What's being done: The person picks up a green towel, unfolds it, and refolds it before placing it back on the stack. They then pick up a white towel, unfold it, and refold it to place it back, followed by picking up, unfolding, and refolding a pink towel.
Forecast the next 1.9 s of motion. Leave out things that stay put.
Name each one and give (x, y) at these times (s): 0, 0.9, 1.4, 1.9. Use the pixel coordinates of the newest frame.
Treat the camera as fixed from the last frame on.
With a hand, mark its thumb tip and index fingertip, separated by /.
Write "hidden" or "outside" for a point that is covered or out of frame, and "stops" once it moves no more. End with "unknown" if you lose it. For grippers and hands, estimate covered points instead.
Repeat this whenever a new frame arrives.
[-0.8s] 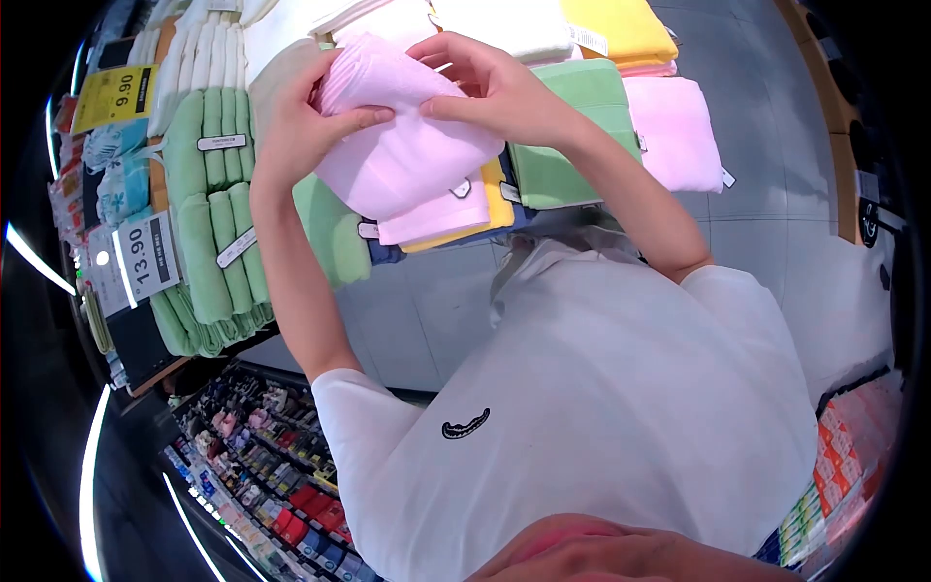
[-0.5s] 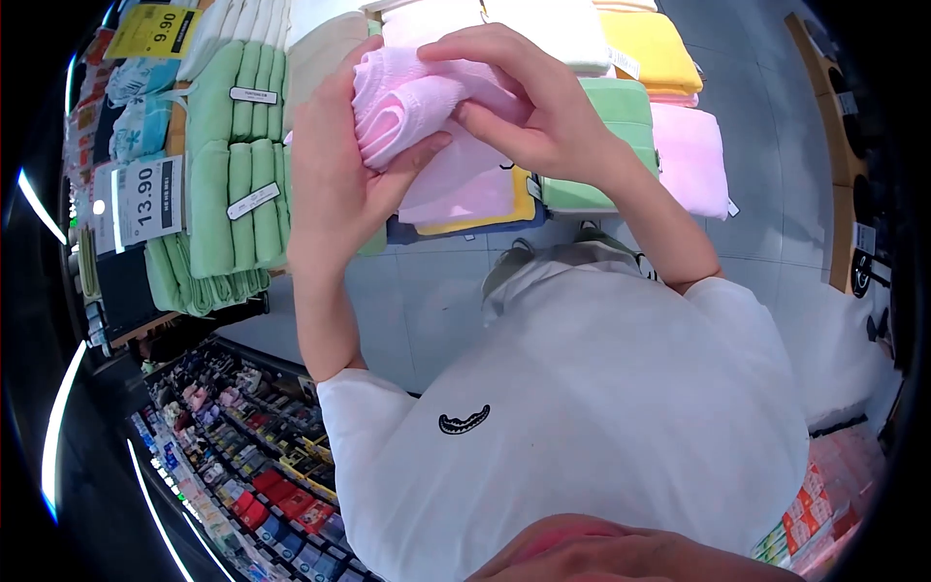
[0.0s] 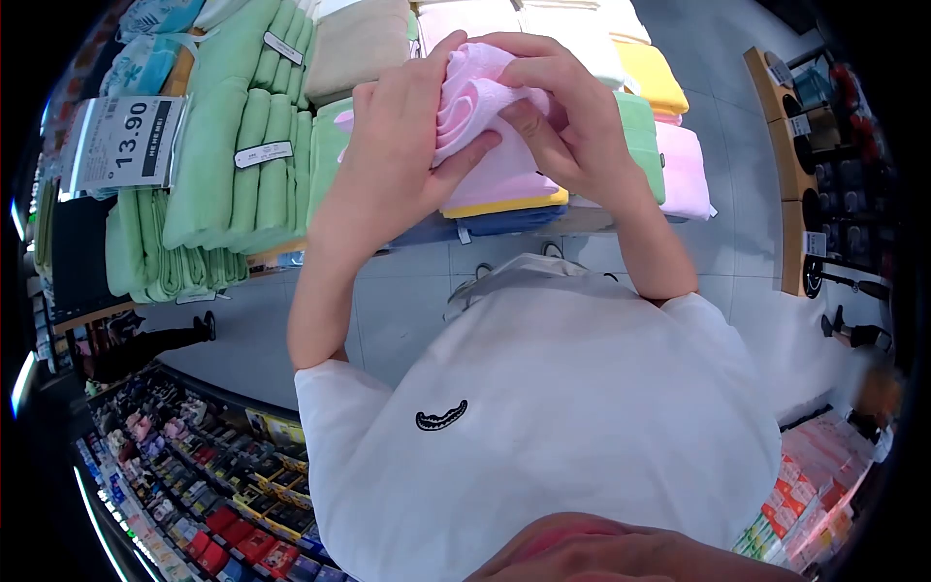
folded pink towel: (473, 99) (528, 166) (580, 153) (474, 43)
left hand: (487, 136)/(465, 43) (451, 156)/(457, 92) (507, 165)/(515, 134) (428, 57)/(425, 55)
right hand: (491, 119)/(491, 81) (617, 116)/(614, 83) (574, 51)/(571, 11) (401, 18)/(399, 1)

